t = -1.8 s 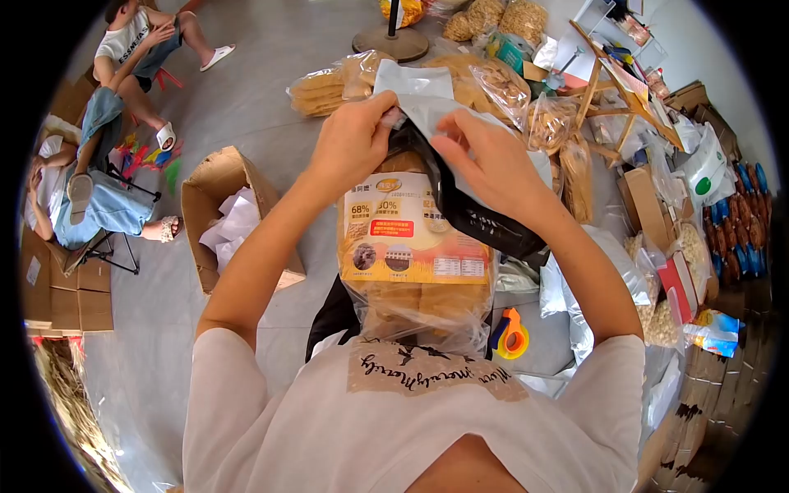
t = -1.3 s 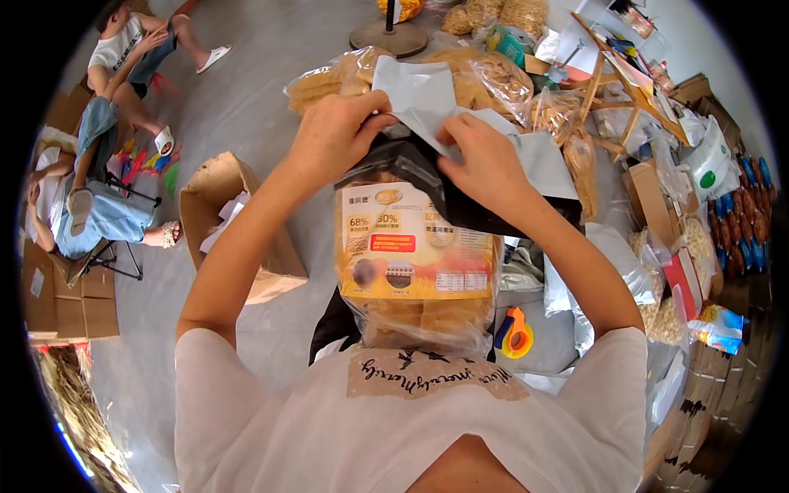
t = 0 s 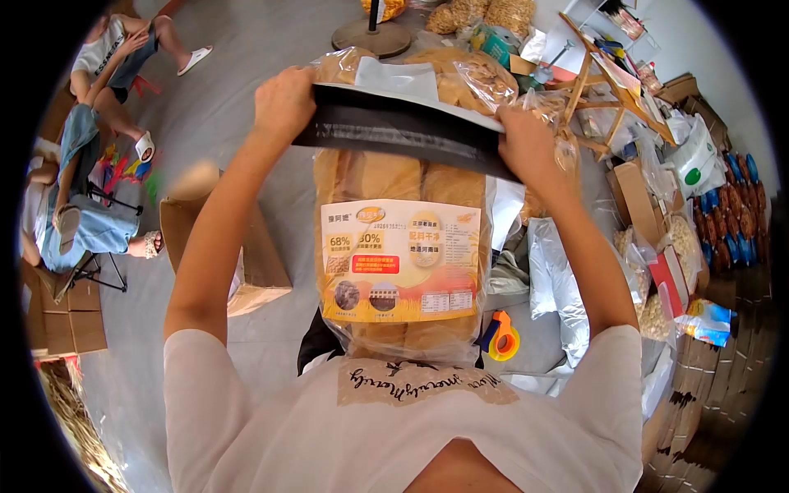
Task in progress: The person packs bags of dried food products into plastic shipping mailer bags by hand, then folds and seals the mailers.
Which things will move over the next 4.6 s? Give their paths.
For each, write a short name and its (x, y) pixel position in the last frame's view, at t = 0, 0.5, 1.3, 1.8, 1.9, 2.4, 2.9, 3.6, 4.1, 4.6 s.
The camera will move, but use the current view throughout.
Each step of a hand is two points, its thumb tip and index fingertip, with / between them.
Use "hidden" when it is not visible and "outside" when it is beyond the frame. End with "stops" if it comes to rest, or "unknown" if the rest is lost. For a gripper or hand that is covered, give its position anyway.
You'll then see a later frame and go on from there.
grey plastic mailer bag with black lining: (404, 126) (410, 127) (424, 219) (439, 171) (446, 198) (468, 233) (473, 231) (452, 256) (420, 243) (438, 239)
clear bag of dried food with orange label: (402, 246) (402, 246) (402, 246) (413, 244) (434, 212) (440, 278) hidden hidden hidden hidden
left hand: (305, 91)/(315, 80) (323, 130)/(325, 130) (314, 287)/(314, 278) (349, 198)/(356, 184) (322, 184)/(337, 148) (365, 268)/(397, 248) (382, 320)/(410, 315) (294, 306)/(319, 288) (297, 255)/(251, 187) (337, 284)/(344, 265)
right hand: (507, 132)/(504, 120) (480, 136)/(479, 124) (510, 309)/(507, 290) (521, 236)/(517, 224) (583, 234)/(577, 217) (597, 284)/(601, 274) (432, 289)/(429, 266) (588, 300)/(599, 275) (549, 314)/(547, 297) (555, 318)/(543, 296)

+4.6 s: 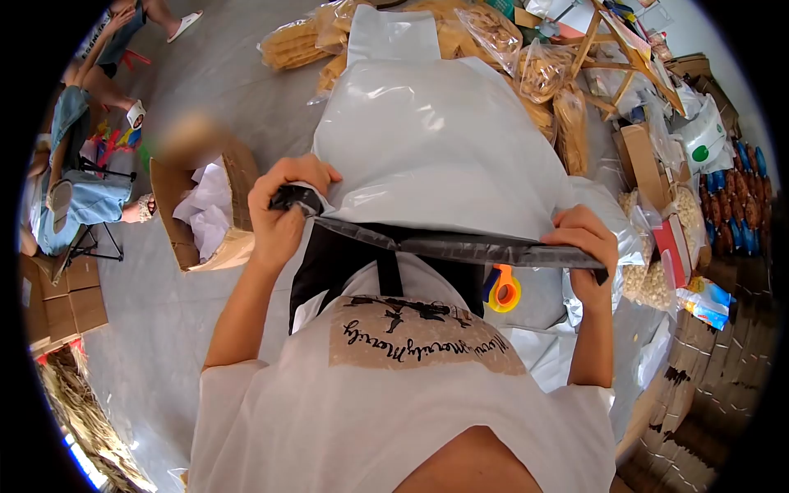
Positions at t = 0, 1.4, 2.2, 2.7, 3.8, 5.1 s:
grey plastic mailer bag with black lining: (432, 154) (398, 187) (406, 174) (395, 166) (386, 165) (413, 172)
left hand: (321, 206)/(327, 183) (301, 279)/(304, 271) (314, 215)/(311, 214) (313, 225)/(301, 220) (294, 232)/(285, 229) (298, 242)/(280, 240)
right hand: (563, 252)/(550, 228) (522, 286)/(516, 258) (512, 249)/(522, 251) (518, 241)/(522, 249) (302, 210)/(308, 212) (300, 220)/(309, 214)

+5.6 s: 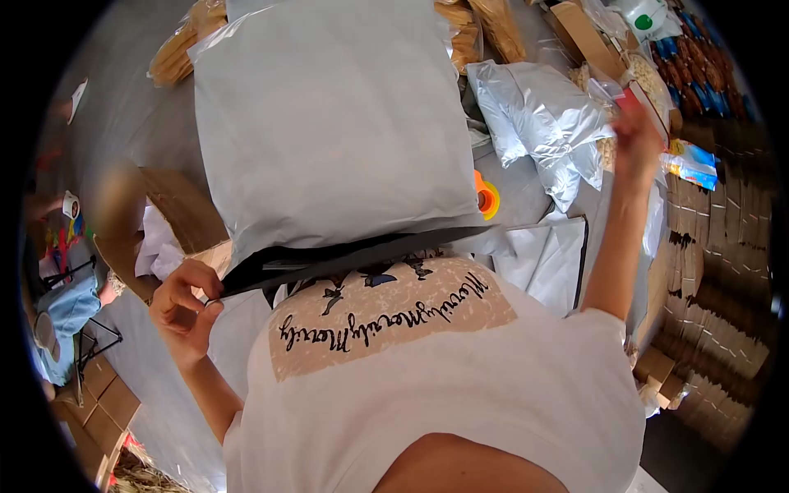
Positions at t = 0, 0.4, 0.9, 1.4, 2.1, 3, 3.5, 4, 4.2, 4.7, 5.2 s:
grey plastic mailer bag with black lining: (335, 129) (343, 136) (332, 124) (332, 116) (335, 110) (326, 103) (309, 101) (309, 100) (307, 98) (313, 104) (324, 104)
left hand: (224, 302)/(202, 311) (222, 294)/(200, 304) (176, 222)/(177, 236) (230, 185)/(225, 200) (233, 181)/(224, 163) (439, 204)/(443, 168) (431, 194)/(427, 156) (428, 192)/(425, 150) (424, 196)/(417, 157) (433, 190)/(423, 160) (245, 194)/(198, 170)
right hand: (644, 114)/(629, 113) (498, 269)/(499, 239) (493, 167)/(488, 167) (452, 156)/(460, 164) (436, 126)/(427, 126) (446, 137)/(446, 137) (441, 121)/(442, 118) (448, 118)/(451, 117) (467, 113)/(466, 111) (499, 131)/(504, 148) (418, 176)/(433, 148)

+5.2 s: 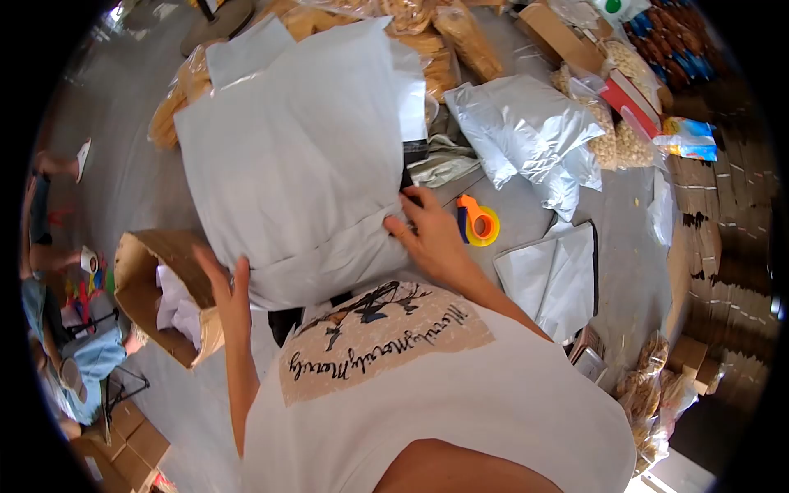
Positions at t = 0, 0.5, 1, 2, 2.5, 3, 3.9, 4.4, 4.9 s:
grey plastic mailer bag with black lining: (300, 166) (316, 148) (565, 88) (551, 135) stops
grey plastic mailer bag with black lining: (411, 92) (411, 92) (411, 92) (411, 92) (411, 92) (411, 92) (411, 92) (411, 92) (355, 86)
left hand: (239, 259)/(198, 241) (250, 206)/(255, 183) (410, 83)/(384, 61) (429, 207)/(433, 162) (109, 305)/(110, 303) (221, 163)/(225, 151) unknown
right hand: (390, 224)/(404, 192) (397, 207)/(383, 180) (593, 158)/(579, 144) (435, 161)/(424, 162) (427, 125)/(416, 107) (387, 70)/(377, 60) unknown

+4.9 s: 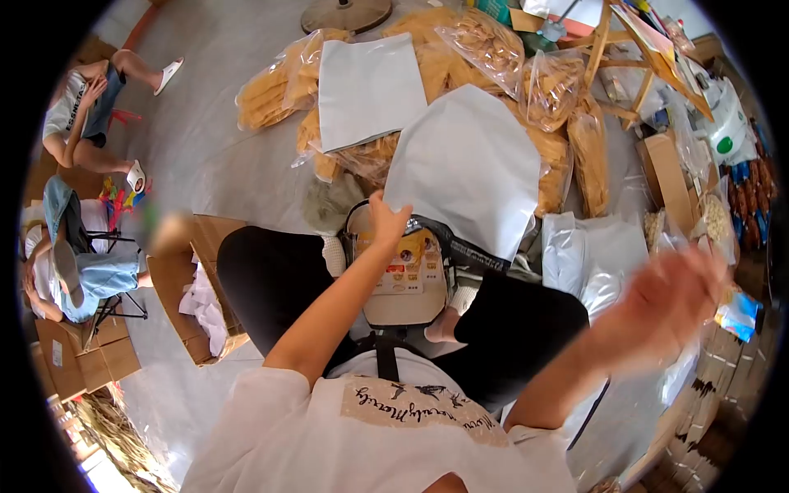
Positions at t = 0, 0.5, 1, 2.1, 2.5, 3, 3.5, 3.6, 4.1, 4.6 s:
grey plastic mailer bag with black lining: (466, 173) (454, 171) (404, 162) (412, 182) (397, 202) (361, 133) (334, 118) (331, 116) (344, 79) (435, 39)
clear bag of dried food with orange label: (550, 166) (550, 166) (550, 166) (535, 140) (613, 174) (480, 323) (408, 267) (418, 264) (417, 278) (417, 278)
left hand: (408, 208)/(383, 194) (371, 184)/(371, 191) (352, 213)/(348, 222) (350, 201)/(349, 196) (361, 152)/(361, 155) (309, 90)/(312, 82) outside outside unknown
right hand: (675, 270)/(692, 250) (496, 221)/(513, 224) (443, 178)/(440, 172) (621, 105)/(604, 100) unknown

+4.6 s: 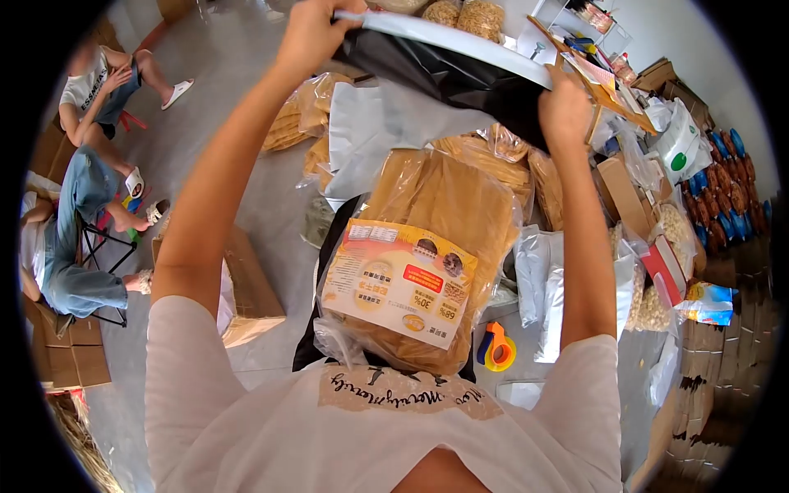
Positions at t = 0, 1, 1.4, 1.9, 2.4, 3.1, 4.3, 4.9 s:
grey plastic mailer bag with black lining: (438, 80) (448, 151) (455, 154) (441, 185) (398, 245) (425, 231) (428, 242) (422, 251)
clear bag of dried food with orange label: (419, 259) (419, 259) (419, 259) (419, 259) (419, 259) (434, 247) hidden hidden
left hand: (356, 21)/(361, 12) (374, 155)/(377, 157) (380, 136)/(380, 153) (352, 172)/(359, 172) (294, 272)/(305, 266) (318, 211)/(327, 183) (354, 319)/(369, 315) (316, 318)/(332, 310)
right hand: (551, 91)/(546, 78) (510, 215)/(508, 213) (538, 206)/(539, 196) (529, 257)/(529, 238) (477, 332)/(469, 314) (565, 266)/(563, 251) (364, 280)/(363, 264) (452, 304)/(456, 284)

